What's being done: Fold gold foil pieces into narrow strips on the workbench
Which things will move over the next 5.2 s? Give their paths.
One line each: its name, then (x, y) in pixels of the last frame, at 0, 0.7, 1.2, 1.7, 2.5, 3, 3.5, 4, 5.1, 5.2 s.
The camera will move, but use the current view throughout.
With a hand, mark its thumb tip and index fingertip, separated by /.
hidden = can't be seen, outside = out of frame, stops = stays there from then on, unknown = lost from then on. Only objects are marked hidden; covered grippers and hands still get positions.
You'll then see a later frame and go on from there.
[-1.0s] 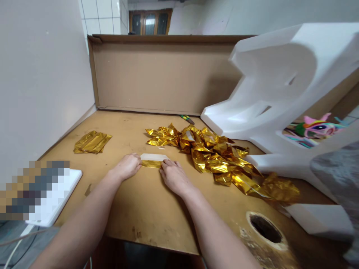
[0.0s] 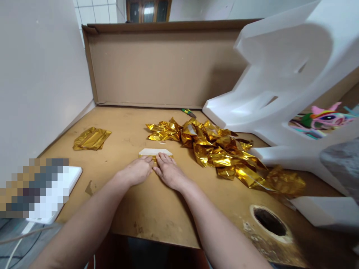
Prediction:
left hand: (150, 168)/(154, 165) (139, 160)/(142, 162) (140, 158)/(141, 163) (143, 167)/(148, 168) (143, 161)/(145, 163) (143, 160)/(145, 160) (141, 160)/(143, 159) (139, 160)/(142, 158) (145, 166)/(147, 169) (146, 165)/(147, 169)
right hand: (153, 166)/(154, 155) (163, 165)/(166, 156) (152, 167)/(151, 157) (151, 167)/(149, 166) (149, 165)/(149, 167) (150, 164)/(149, 165) (149, 166)/(144, 160) (151, 171)/(149, 172) (152, 175)/(149, 173) (152, 175)/(150, 173)

